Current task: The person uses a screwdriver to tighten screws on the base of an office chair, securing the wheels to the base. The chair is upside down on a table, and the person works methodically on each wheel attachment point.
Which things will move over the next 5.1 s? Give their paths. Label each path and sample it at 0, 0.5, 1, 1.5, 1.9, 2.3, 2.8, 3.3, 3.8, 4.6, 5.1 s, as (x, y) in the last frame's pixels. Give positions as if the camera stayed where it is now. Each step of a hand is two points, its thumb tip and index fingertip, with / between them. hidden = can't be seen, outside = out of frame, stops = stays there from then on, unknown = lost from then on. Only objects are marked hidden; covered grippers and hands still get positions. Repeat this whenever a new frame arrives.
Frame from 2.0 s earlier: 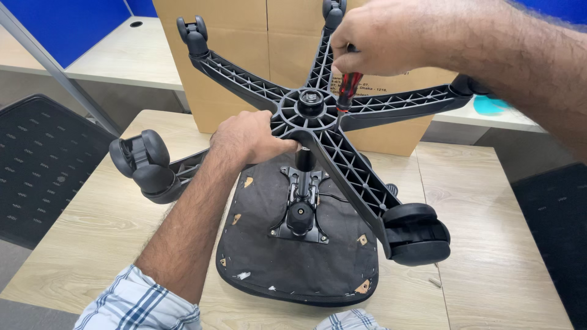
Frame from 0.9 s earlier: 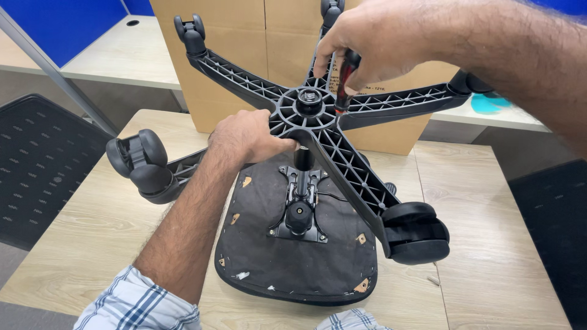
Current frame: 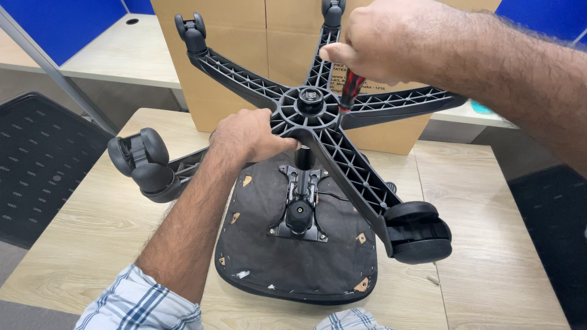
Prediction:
right hand: (341, 58)/(368, 64) (340, 75)/(363, 60) (347, 82)/(359, 56) (352, 99)/(339, 80) (346, 78)/(346, 69) (349, 69)/(373, 64) (346, 68)/(366, 62) (349, 67)/(384, 64) (349, 65)/(362, 61) (364, 91)/(342, 78) (355, 76)/(348, 78)

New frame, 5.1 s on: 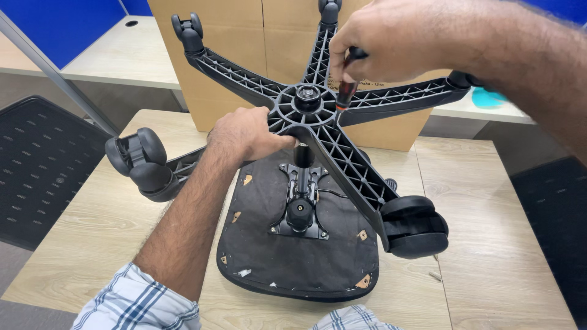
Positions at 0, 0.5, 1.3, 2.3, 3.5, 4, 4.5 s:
right hand: (352, 75)/(345, 78) (347, 68)/(351, 65) (352, 97)/(332, 61) (353, 85)/(345, 78) (359, 83)/(348, 75) unknown

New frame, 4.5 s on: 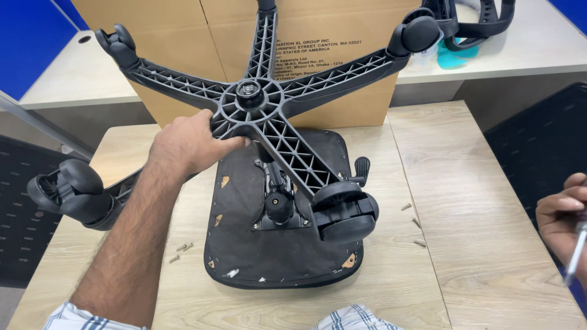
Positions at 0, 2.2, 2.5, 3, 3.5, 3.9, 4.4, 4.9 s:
red and black screwdriver: hidden hidden (369, 123) (419, 115) (397, 129) (373, 122) (349, 106) (330, 112)
black five-legged chair base with wheels: (250, 101) (244, 101) (246, 113) (254, 101) (261, 97) (258, 93) stops
left hand: (246, 144)/(209, 130) (288, 275)/(277, 207) (341, 269)/(328, 209) (400, 230)/(331, 159) (415, 219)/(348, 147) (393, 239)/(359, 151) (352, 138)/(381, 119) (348, 145)/(373, 127)

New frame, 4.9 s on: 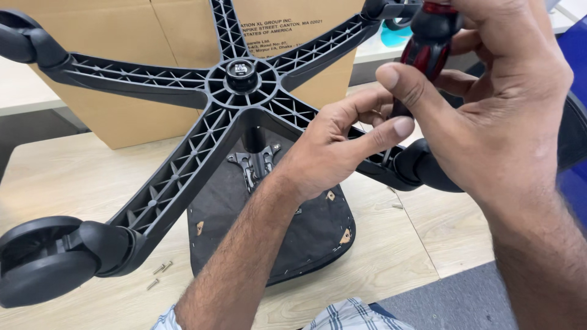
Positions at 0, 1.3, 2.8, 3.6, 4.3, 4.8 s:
red and black screwdriver: (413, 92) (439, 69) (448, 80) (446, 83) (437, 84) (429, 89)
left hand: (403, 127)/(410, 105) (428, 120)/(404, 77) (425, 121)/(420, 78) (422, 118)/(408, 79) (428, 121)/(416, 78) (417, 123)/(403, 85)
right hand: (383, 71)/outside (414, 65)/(439, 2) (441, 70)/outside (404, 84)/outside (403, 83)/outside (392, 91)/(444, 1)

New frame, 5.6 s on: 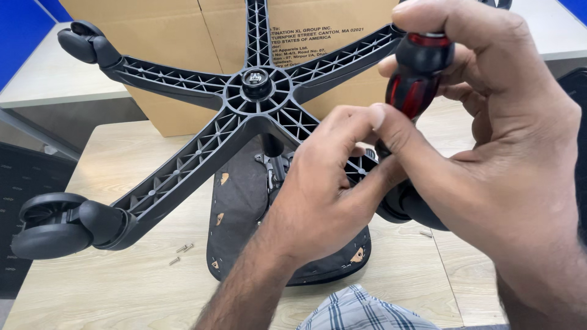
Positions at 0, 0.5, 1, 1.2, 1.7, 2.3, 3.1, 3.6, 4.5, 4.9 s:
red and black screwdriver: (402, 112) (404, 117) (415, 114) (403, 115) (391, 122) (392, 125) (408, 115) (442, 102) (423, 97) (427, 98)
left hand: (402, 158)/(399, 112) (405, 158)/(391, 109) (404, 151)/(393, 96) (410, 158)/(400, 113) (401, 161)/(392, 138) (397, 155)/(378, 141) (393, 175)/(394, 171) (379, 184)/(391, 155) (374, 181)/(393, 145) (374, 187)/(395, 145)
right hand: (375, 118)/(406, 29) (366, 121)/(415, 26) (373, 120)/(417, 31) (378, 118)/(417, 27) (361, 124)/(398, 34) (349, 126)/(392, 30) (383, 115)/(420, 12) (418, 88)/(461, 35) (409, 90)/(466, 8) (415, 85)/(463, 19)

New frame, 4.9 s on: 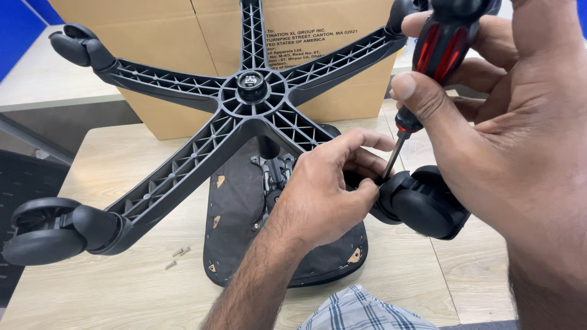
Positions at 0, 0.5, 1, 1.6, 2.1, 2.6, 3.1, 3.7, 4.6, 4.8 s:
red and black screwdriver: (420, 96) (415, 102) (411, 112) (413, 109) (407, 108) (410, 109) (414, 112) (418, 109) (423, 102) (426, 96)
black five-legged chair base with wheels: (252, 93) (254, 90) (252, 95) (259, 96) (259, 96) (253, 93) (256, 96) (267, 97) (280, 99) (283, 93)
left hand: (368, 186)/(389, 145) (371, 186)/(389, 154) (369, 182)/(386, 156) (368, 179)/(386, 156) (375, 180)/(385, 161) (373, 179)/(385, 161) (373, 178)/(385, 165) (381, 171)/(387, 162) (375, 166)/(375, 161) (377, 161)/(371, 155)
right hand: (407, 84)/(454, 17) (395, 91)/(436, 9) (396, 108)/(437, 33) (403, 99)/(454, 39) (388, 105)/(433, 19) (393, 102)/(449, 31) (396, 98)/(451, 30) (409, 100)/(466, 21) (390, 95)/(445, 25) (399, 90)/(461, 4)

